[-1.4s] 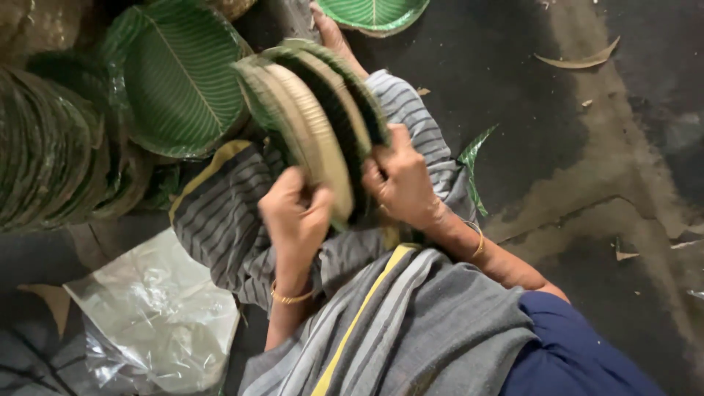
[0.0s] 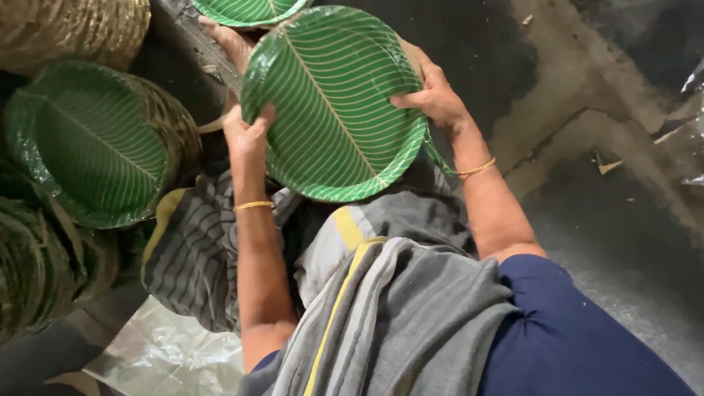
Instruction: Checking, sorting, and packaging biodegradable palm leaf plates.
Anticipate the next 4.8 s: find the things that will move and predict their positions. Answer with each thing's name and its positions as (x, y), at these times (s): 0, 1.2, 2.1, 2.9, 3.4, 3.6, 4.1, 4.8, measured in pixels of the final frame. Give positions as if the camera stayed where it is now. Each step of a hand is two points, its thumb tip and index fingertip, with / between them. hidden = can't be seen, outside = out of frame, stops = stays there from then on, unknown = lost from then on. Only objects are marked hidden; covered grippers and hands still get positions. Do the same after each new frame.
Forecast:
stack of green leaf plates: (333, 105) (375, 92) (359, 108) (351, 114) (362, 111) (354, 120) (356, 120) (337, 115)
left hand: (268, 107)/(261, 102) (316, 113)/(310, 128) (294, 99)/(293, 114) (286, 90)/(289, 91) (285, 117)/(288, 126) (289, 94)/(288, 97) (280, 123)/(285, 139) (274, 110)/(242, 108)
right hand: (390, 104)/(391, 40) (330, 143)/(331, 82) (319, 179)/(305, 123) (319, 191)/(298, 130) (315, 171)/(312, 96) (317, 188)/(302, 113) (323, 188)/(312, 112) (395, 76)/(378, 25)

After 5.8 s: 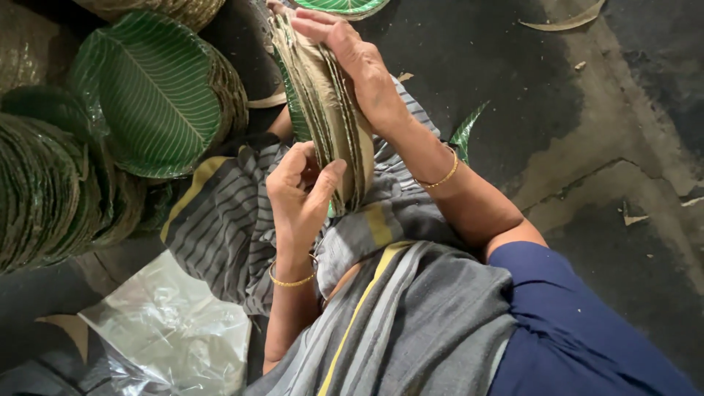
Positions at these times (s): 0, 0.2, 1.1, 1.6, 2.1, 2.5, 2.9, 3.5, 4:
stack of green leaf plates: (324, 116) (325, 115) (394, 114) (380, 113) (388, 111) stops
clear plastic bag: hidden hidden (182, 373) (190, 369) (168, 379) (179, 289) (212, 274) (201, 259) (238, 246)
left hand: (341, 161)/(332, 153) (343, 164)/(336, 157) (349, 126)/(324, 124) (237, 317)/(225, 323) (195, 340)/(188, 338) (283, 257)/(268, 247) (306, 246)/(288, 238) (309, 251)/(291, 240) (190, 289)/(190, 290)
right hand: (336, 38)/(294, 25) (367, 21)/(300, 9) (370, 134)/(365, 70) (347, 145)/(350, 82) (291, 191)/(283, 160) (242, 206)/(241, 210) (269, 188)/(269, 191) (267, 192)/(264, 192) (274, 169)/(265, 166)

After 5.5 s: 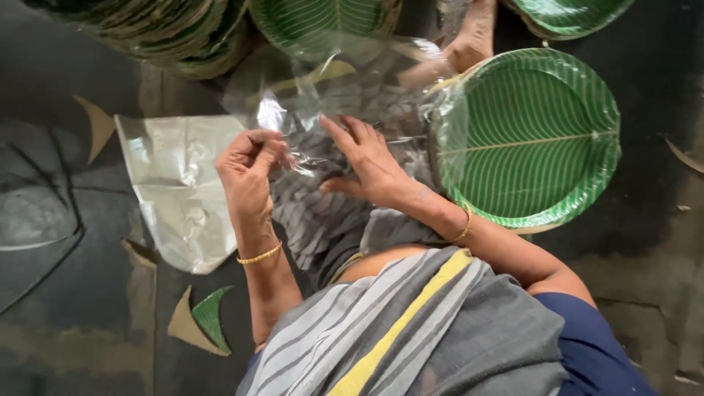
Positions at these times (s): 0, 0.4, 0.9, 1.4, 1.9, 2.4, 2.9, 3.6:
stack of green leaf plates: (526, 140) (526, 140) (526, 140) (526, 140) (526, 140) (526, 140) (526, 140) (531, 161)
clear plastic bag: (352, 116) (363, 121) (384, 124) (479, 144) (583, 118) (593, 64) (632, 26) (589, 66)
left hand: (277, 137)/(277, 136) (269, 147)/(270, 145) (361, 132)/(355, 133) (513, 68)/(510, 72) (514, 135)/(552, 135) (484, 22)/outside outside (477, 52)/(482, 59)
right hand: (324, 190)/(325, 116) (325, 193)/(322, 129) (373, 147)/(382, 142) (527, 135)/(673, 67) (642, 113)/(648, 105) (646, 118)/outside outside/(696, 115) (629, 161)/(632, 148)

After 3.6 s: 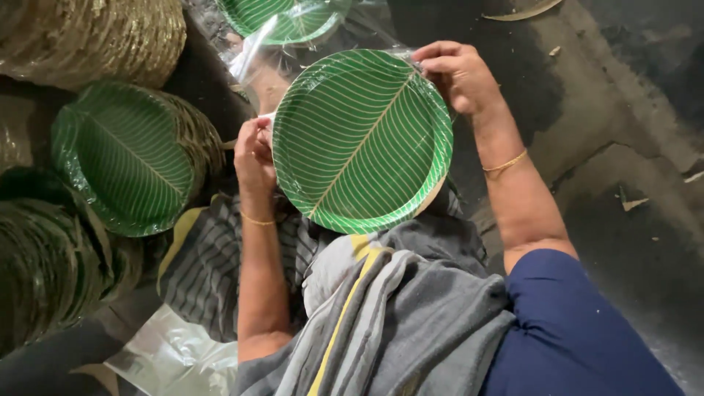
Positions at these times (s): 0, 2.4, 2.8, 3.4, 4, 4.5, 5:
green leaf plate: (284, 17) (284, 17) (284, 17) (284, 17) outside (230, 92) (283, 143)

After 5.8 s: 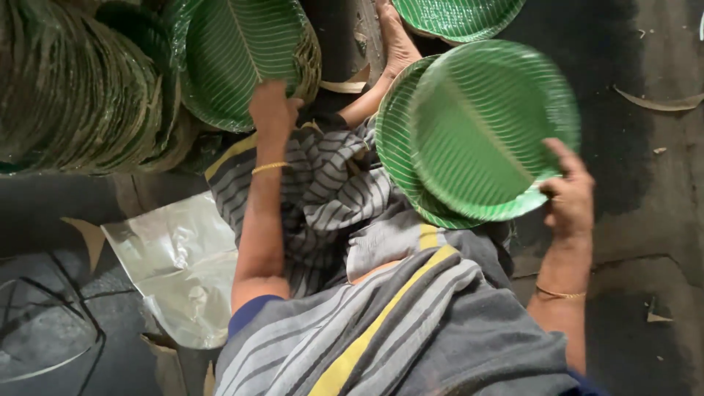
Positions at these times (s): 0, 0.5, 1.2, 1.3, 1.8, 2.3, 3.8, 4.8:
green leaf plate: (495, 130) (443, 139) (339, 78) (355, 75) (424, 83) hidden hidden hidden
small bunch of green leaf plates: (236, 61) (237, 63) (222, 46) (225, 58) (304, 24) (490, 110) (480, 114) (465, 122)
left hand: (299, 103)/(285, 97) (281, 93)/(276, 89) (249, 90)/(251, 81) (233, 88)/(231, 80) (301, 87)/(297, 96) (487, 151)/(480, 126) (488, 194)/(517, 138) (481, 193)/(509, 137)
right hand: (545, 185)/(550, 141) (493, 186)/(491, 152) (406, 101)/(406, 53) (415, 95)/(418, 47) (478, 114)/(505, 57) (520, 171)/(578, 122) (552, 121)/(542, 134) (523, 85)/(523, 89)

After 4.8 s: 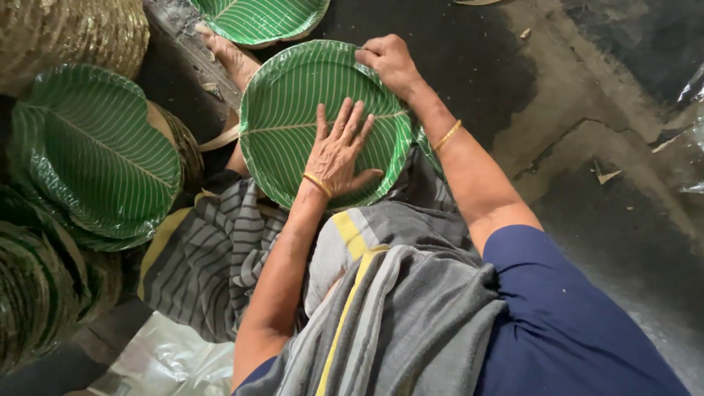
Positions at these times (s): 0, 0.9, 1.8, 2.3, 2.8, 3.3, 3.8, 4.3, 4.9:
small bunch of green leaf plates: (326, 125) (480, 95) (472, 99) (471, 99) (469, 109) (466, 106) (450, 96) (447, 107) (433, 83)
green leaf plate: (262, 17) (262, 17) outside outside hidden hidden hidden hidden hidden
green leaf plate: hidden hidden hidden outside (287, 4) outside outside outside hidden
green leaf plate: hidden hidden hidden hidden hidden (255, 29) outside outside (108, 135)
left hand: (380, 174)/(369, 115) (313, 64)/(309, 35) (302, 72)/(303, 61) outside (305, 72)/(306, 67) (7, 56)/outside (283, 71)/(272, 57) outside/(190, 0) (129, 142)/(111, 161)
right hand: (357, 58)/(363, 60) (526, 140)/(526, 116) (504, 141)/(509, 122) (503, 141)/(509, 124) (505, 147)/(504, 130) (501, 143)/(502, 127) (484, 133)/(487, 116) (483, 142)/(485, 125) (466, 118)/(469, 101)

